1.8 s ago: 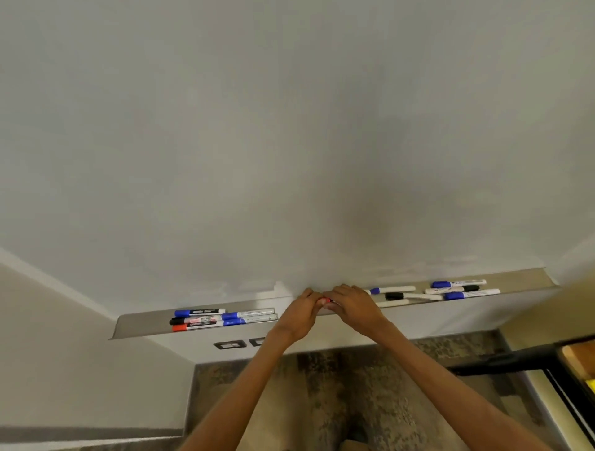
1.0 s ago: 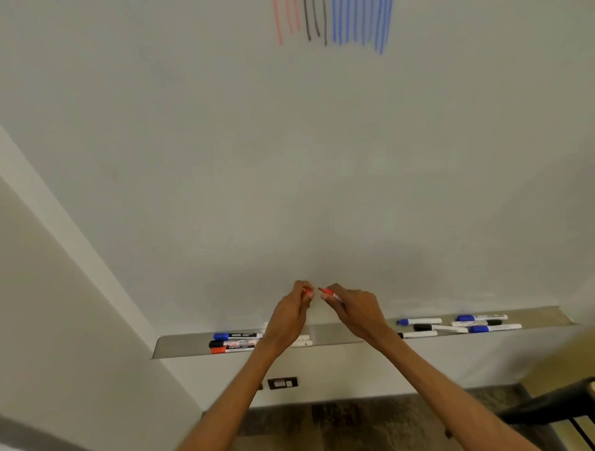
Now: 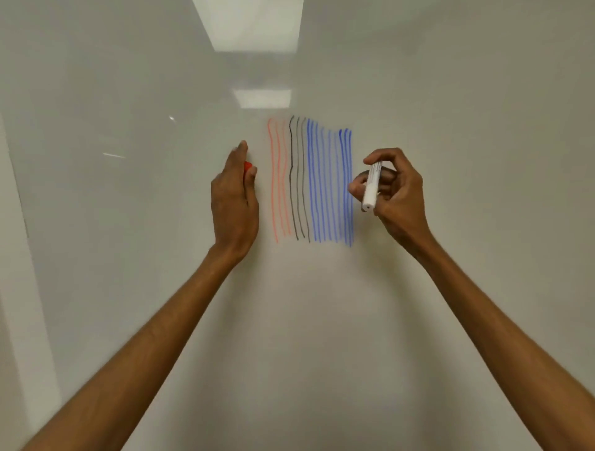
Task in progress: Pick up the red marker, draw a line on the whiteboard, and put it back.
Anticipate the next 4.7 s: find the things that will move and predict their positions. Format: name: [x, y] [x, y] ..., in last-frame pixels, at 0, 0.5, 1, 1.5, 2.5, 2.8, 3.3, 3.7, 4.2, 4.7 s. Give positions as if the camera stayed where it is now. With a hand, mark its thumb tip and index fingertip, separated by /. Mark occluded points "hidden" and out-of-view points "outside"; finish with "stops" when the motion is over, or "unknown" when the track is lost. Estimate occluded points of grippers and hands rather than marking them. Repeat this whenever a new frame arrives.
red whiteboard marker: [373, 183] [386, 155] [385, 161] [392, 198] [397, 242] [406, 166] [398, 156] [401, 192] [401, 226] [417, 182]
red marker cap: [247, 167] [255, 154] [256, 156] [256, 157] stops
left hand: [249, 169]/[239, 145] [249, 157]/[237, 127] [251, 159]/[239, 129] [251, 160]/[239, 130] [252, 161]/[240, 131] stops
right hand: [357, 187]/[364, 167] [366, 140]/[375, 139] [362, 142]/[376, 156] [366, 181]/[383, 193] [365, 238]/[391, 242] [374, 150]/[395, 159] [367, 145]/[388, 153] [369, 181]/[392, 189] [368, 224]/[392, 226] [379, 174]/[402, 183]

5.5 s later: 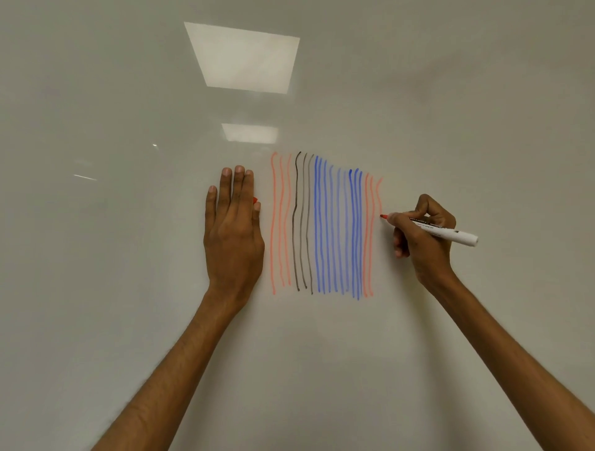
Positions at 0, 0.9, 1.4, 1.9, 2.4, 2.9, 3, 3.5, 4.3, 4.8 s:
red whiteboard marker: [430, 229] [427, 291] [432, 294] [400, 357] outside outside outside outside outside outside
red marker cap: [255, 200] [253, 204] [251, 207] [244, 307] outside outside outside outside outside outside
left hand: [248, 203]/[237, 171] [249, 207]/[236, 177] [248, 211]/[237, 182] [248, 311]/[250, 311] outside outside outside outside outside outside
right hand: [391, 214]/[417, 227] [386, 285]/[417, 292] [389, 289]/[414, 296] [366, 354]/[367, 344] outside outside outside outside outside outside

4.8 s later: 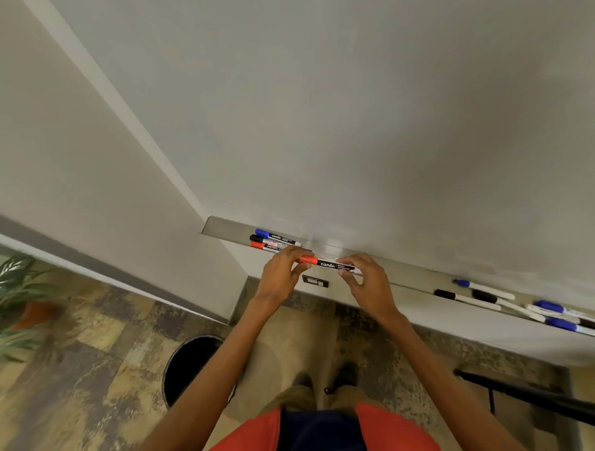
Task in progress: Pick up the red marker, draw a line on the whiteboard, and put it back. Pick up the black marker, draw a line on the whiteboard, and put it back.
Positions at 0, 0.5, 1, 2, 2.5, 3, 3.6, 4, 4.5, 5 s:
red whiteboard marker: [331, 264] [328, 247] [320, 249] [319, 249] [319, 249] [319, 249] [319, 249] [319, 249] [319, 249] hidden
red marker cap: [308, 259] [311, 242] [306, 244] [305, 246] [305, 246] [305, 246] [305, 246] [305, 246] [305, 246] hidden
black marker with white barrel: [468, 299] [468, 299] [468, 299] [468, 299] [468, 299] [463, 298] [451, 293] [453, 244] outside hidden
black marker cap: [445, 294] [445, 294] [445, 294] [445, 294] [445, 294] [446, 293] [418, 279] [410, 217] outside hidden
left hand: [309, 263]/[311, 252] [305, 249]/[302, 233] [298, 257]/[292, 238] [366, 270]/[366, 265] [446, 298]/[448, 289] [452, 297]/[449, 291] [406, 282]/[412, 278] [412, 224]/[416, 221] outside unknown
right hand: [341, 269]/[338, 261] [340, 253]/[338, 247] [338, 259]/[332, 248] [409, 279]/[408, 269] [466, 312]/[465, 299] [456, 298]/[454, 289] [439, 286]/[442, 288] [444, 231]/[444, 229] outside unknown

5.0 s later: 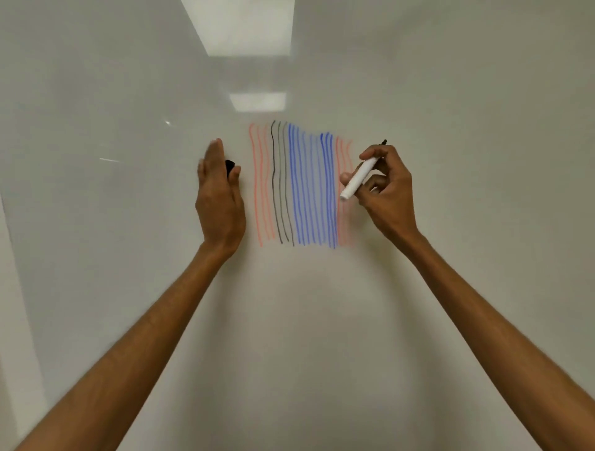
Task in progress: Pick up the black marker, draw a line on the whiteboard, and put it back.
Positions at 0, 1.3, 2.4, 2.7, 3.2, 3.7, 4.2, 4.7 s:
black marker with white barrel: [363, 171] [390, 173] [397, 246] [400, 245] [407, 154] [402, 161] [402, 195] [407, 225]
right hand: [345, 177]/[361, 163] [365, 157]/[377, 166] [367, 235]/[384, 241] [368, 240]/[384, 243] [371, 149]/[374, 142] [366, 154]/[373, 152] [367, 187]/[372, 185] [370, 223]/[375, 223]

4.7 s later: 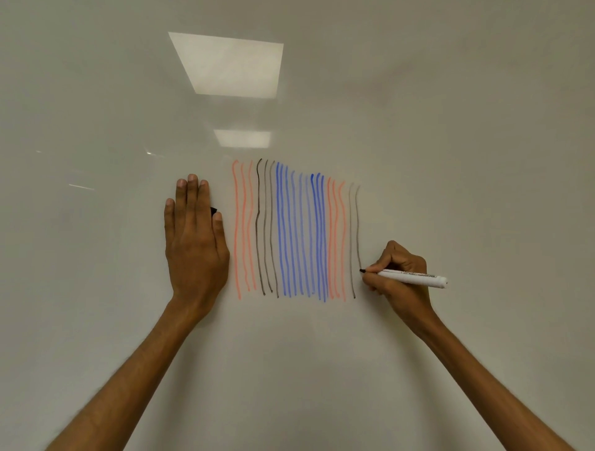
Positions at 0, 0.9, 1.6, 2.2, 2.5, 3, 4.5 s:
black marker with white barrel: [405, 277] [418, 195] [412, 214] [416, 272] [415, 292] [411, 321] outside
black marker cap: [214, 211] [213, 213] [216, 212] [216, 215] [216, 231] [227, 287] outside
left hand: [210, 214]/[193, 182] [210, 216]/[192, 184] [212, 216]/[193, 185] [212, 219]/[197, 190] [212, 236]/[199, 208] [227, 295]/[222, 268] outside
right hand: [365, 273]/[371, 274] [375, 188]/[396, 193] [370, 210]/[393, 215] [374, 270]/[398, 276] [376, 292]/[399, 297] [371, 315]/[387, 320] outside

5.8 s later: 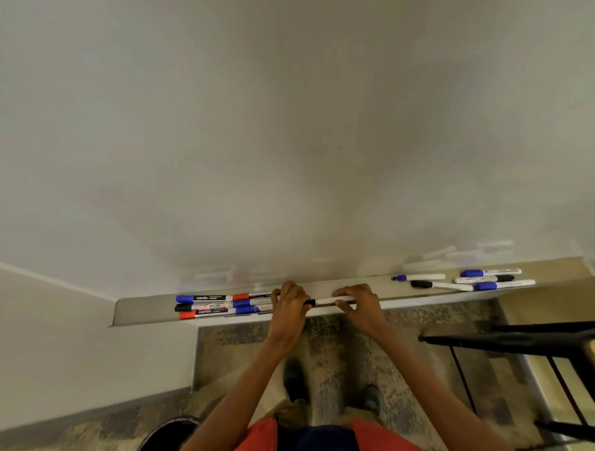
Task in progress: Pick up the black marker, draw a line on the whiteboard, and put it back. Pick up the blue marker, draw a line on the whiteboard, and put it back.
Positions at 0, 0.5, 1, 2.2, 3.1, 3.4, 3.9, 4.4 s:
black marker with white barrel: [331, 300] [311, 301] [311, 301] [311, 301] hidden hidden hidden hidden
blue marker with white barrel: [418, 277] [418, 277] [418, 277] [409, 263] hidden hidden hidden hidden
left hand: [309, 303]/[310, 299] [344, 294]/[347, 288] [410, 292]/[416, 277] [395, 282]/[399, 264] unknown
right hand: [338, 300]/[334, 296] [382, 289]/[376, 284] [433, 285]/[426, 276] [411, 267]/[395, 276] unknown

